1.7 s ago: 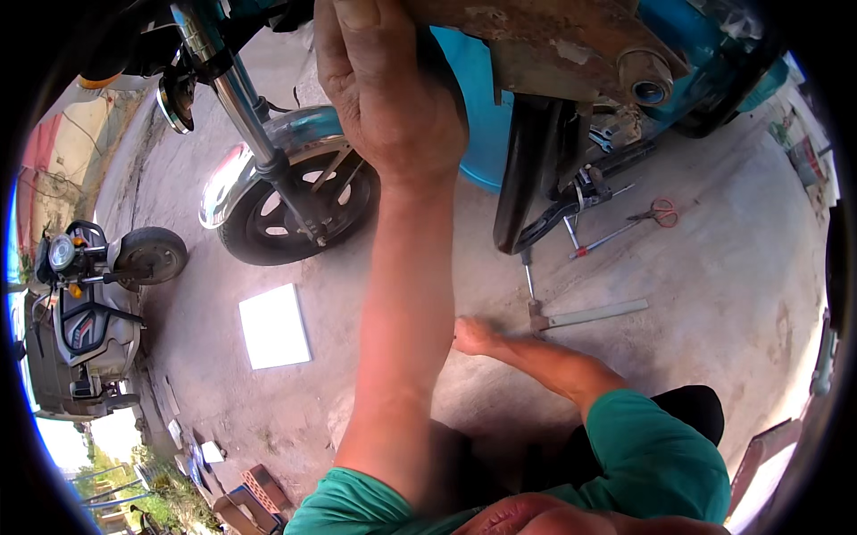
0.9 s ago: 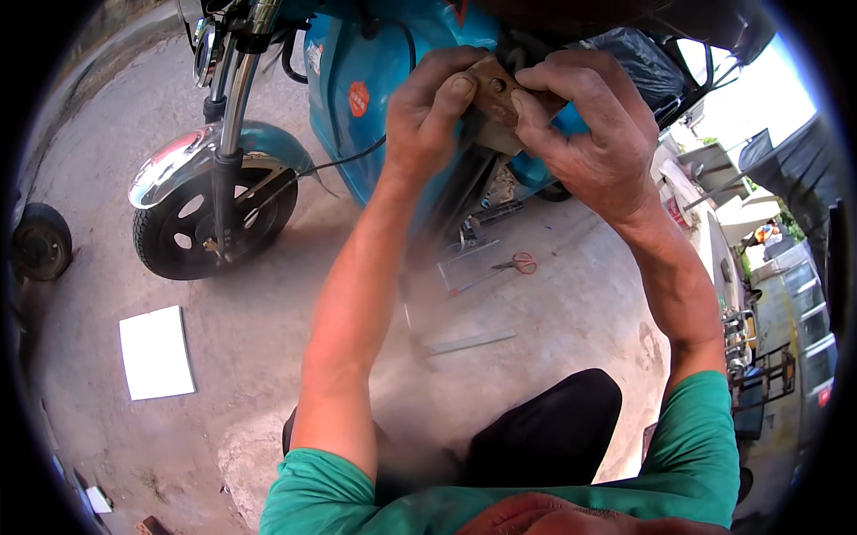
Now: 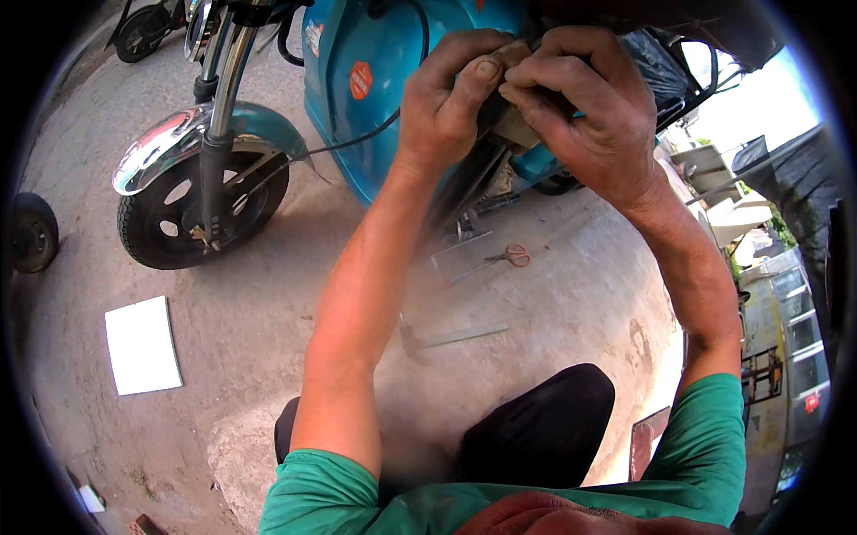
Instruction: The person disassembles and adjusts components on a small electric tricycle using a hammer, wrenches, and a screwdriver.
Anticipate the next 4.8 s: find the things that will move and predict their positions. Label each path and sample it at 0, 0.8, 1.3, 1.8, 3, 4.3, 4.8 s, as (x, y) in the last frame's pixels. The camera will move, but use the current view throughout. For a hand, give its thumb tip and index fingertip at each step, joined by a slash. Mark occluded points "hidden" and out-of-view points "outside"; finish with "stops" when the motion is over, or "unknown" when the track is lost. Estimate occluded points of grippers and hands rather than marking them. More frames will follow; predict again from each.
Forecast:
small metal nut: (506, 80) (526, 78) (525, 79) (526, 79) (521, 75) hidden hidden
left hand: (497, 64)/(507, 47) (492, 62)/(506, 42) (496, 64)/(508, 48) (496, 63)/(507, 48) (486, 60)/(501, 44) (476, 48)/(482, 41) (384, 147)/(386, 153)

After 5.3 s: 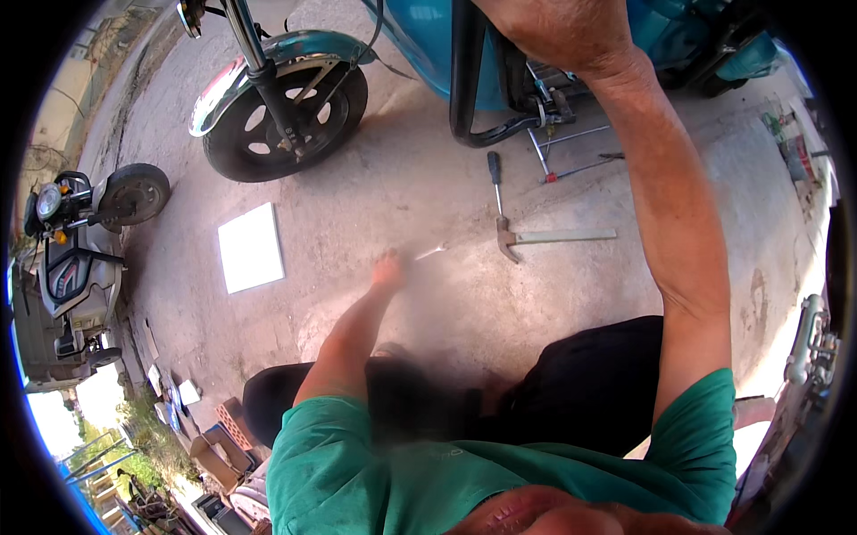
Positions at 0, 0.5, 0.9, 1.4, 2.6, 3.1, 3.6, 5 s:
silver open-end wrench: (423, 255) (417, 259) (404, 222) (358, 85) outside outside outside outside
left hand: (404, 264)/(409, 256) (405, 265)/(400, 260) (415, 207)/(409, 207) (354, 78)/(387, 90) outside outside outside/(368, 15) outside

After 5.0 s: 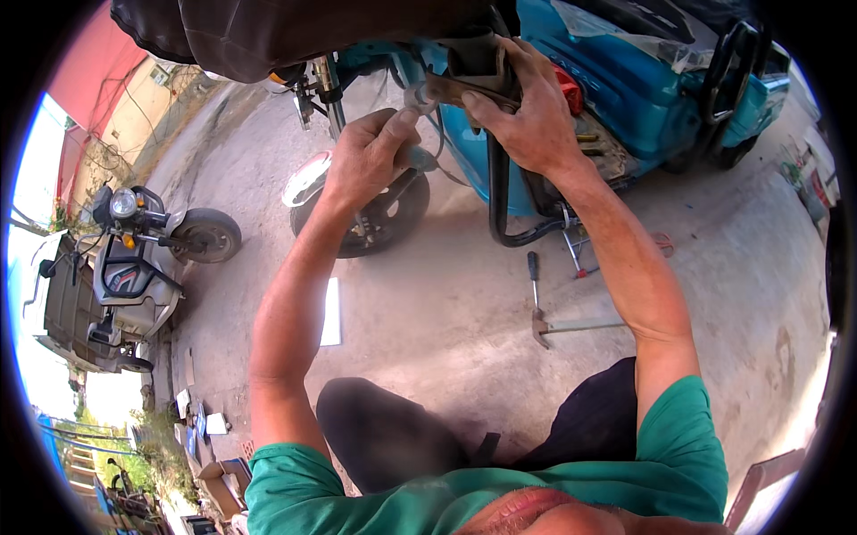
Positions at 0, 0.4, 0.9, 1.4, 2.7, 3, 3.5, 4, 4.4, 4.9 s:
silver open-end wrench: (403, 122) (454, 132) (407, 85) (432, 135) (425, 121) (450, 127) (423, 81) (435, 119) (441, 119) (388, 102)
left hand: (410, 108)/(411, 138) (437, 111)/(469, 135) (404, 90)/(392, 85) (419, 117)/(445, 143) (425, 114)/(432, 141) (436, 111)/(469, 128) (407, 88)/(398, 83) (422, 110)/(438, 133) (435, 112)/(449, 135) (385, 107)/(379, 112)

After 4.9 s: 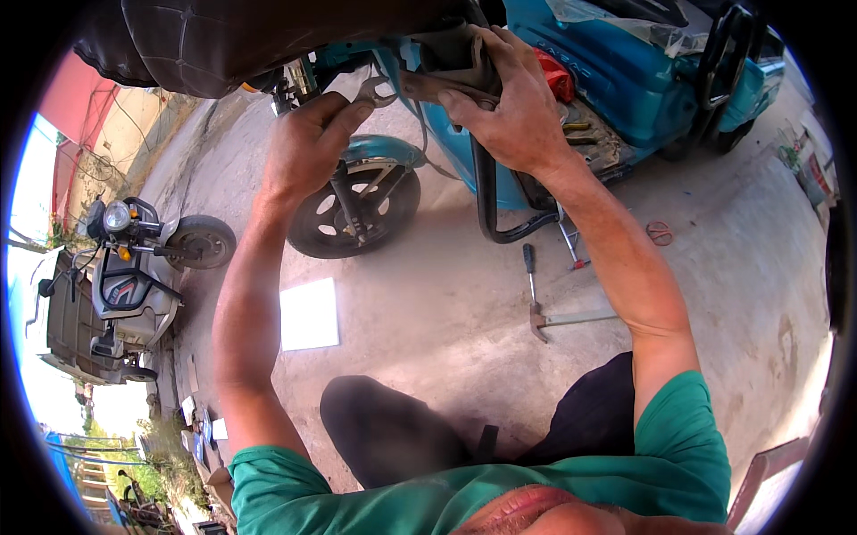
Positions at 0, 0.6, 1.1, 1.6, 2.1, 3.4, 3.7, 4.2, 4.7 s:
silver open-end wrench: (356, 107) (450, 138) (377, 98) (456, 293) (455, 312) (463, 312) stops
left hand: (364, 106)/(359, 112) (424, 106)/(463, 125) (384, 96)/(374, 100) (465, 298)/(451, 295) (458, 317)/(452, 311) (393, 44)/(406, 47) (401, 52)/(418, 53) (382, 44)/(400, 48) (364, 85)/(398, 80)
right hand: (442, 98)/(470, 30) (454, 96)/(482, 29) (454, 97)/(481, 28) (458, 127)/(501, 27) (453, 122)/(511, 35) (454, 126)/(499, 57) (453, 128)/(501, 56) (456, 118)/(498, 61) (549, 256)/(552, 222)

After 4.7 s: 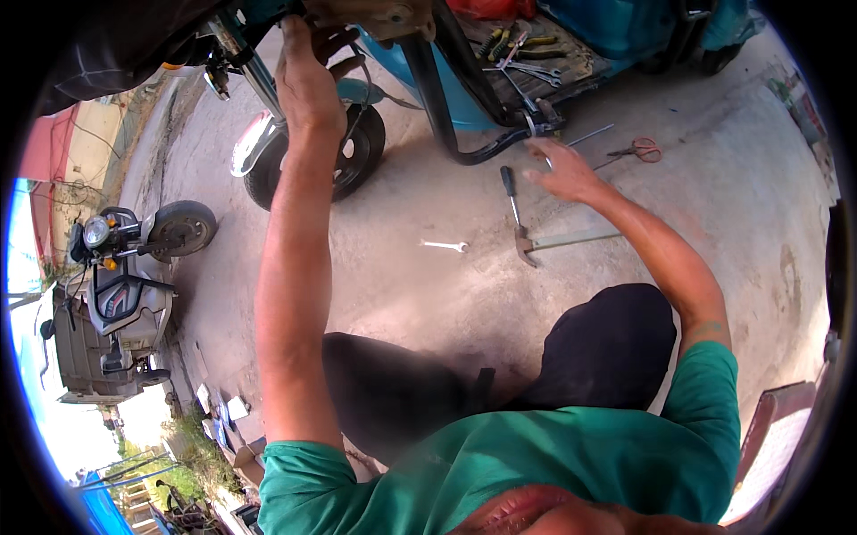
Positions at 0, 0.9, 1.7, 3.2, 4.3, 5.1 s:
claw hammer with pale metal handle: (562, 239) (558, 222) (331, 252) (272, 94) (269, 107) (437, 204)
left hand: (284, 24)/(327, 13) (471, 231)/(457, 243) (321, 225)/(328, 217) (282, 124)/(257, 101) (294, 121)/(260, 95) (352, 171)/(386, 153)
right hand: (529, 174)/(530, 140) (578, 230)/(581, 216) (443, 129)/(459, 38) (380, 59)/outside (380, 54)/outside (399, 54)/outside

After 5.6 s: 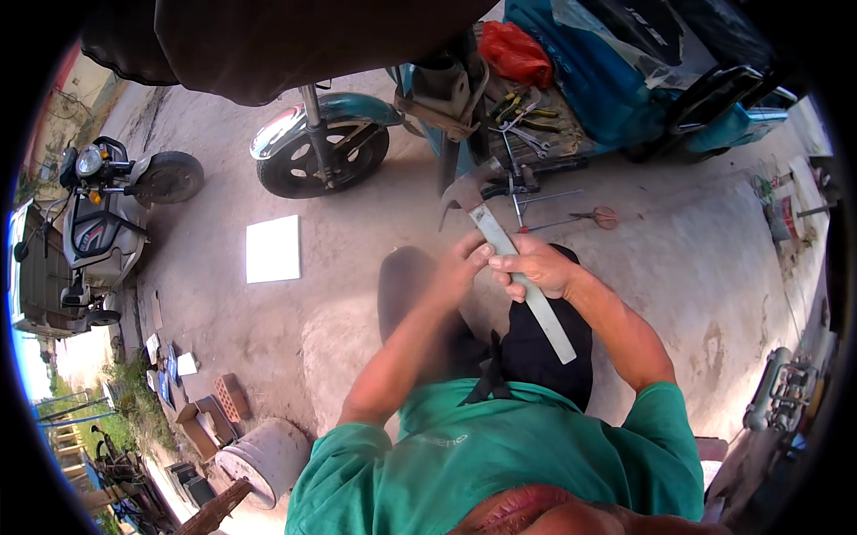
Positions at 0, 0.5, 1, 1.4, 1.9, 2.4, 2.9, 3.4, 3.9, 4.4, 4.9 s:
claw hammer with pale metal handle: (509, 257) (534, 273) (540, 258) (537, 252) (553, 230) (577, 190) (546, 200) (522, 190) (532, 184) (522, 183) (532, 176)
left hand: (489, 244)/(496, 234) (425, 72)/(423, 56) (424, 69)/(424, 67) (421, 70)/(422, 69) (418, 69)/(420, 73) (409, 71)/(416, 73) stops
right hand: (496, 254)/(487, 260) (515, 266)/(519, 271) (519, 248)/(519, 251) (516, 242)/(516, 244) (537, 218)/(536, 214) (569, 163)/(577, 139) (545, 172)/(537, 161) (515, 166)/(509, 144) (524, 154)/(523, 130) (510, 157)/(513, 128) (522, 143)/(522, 122)

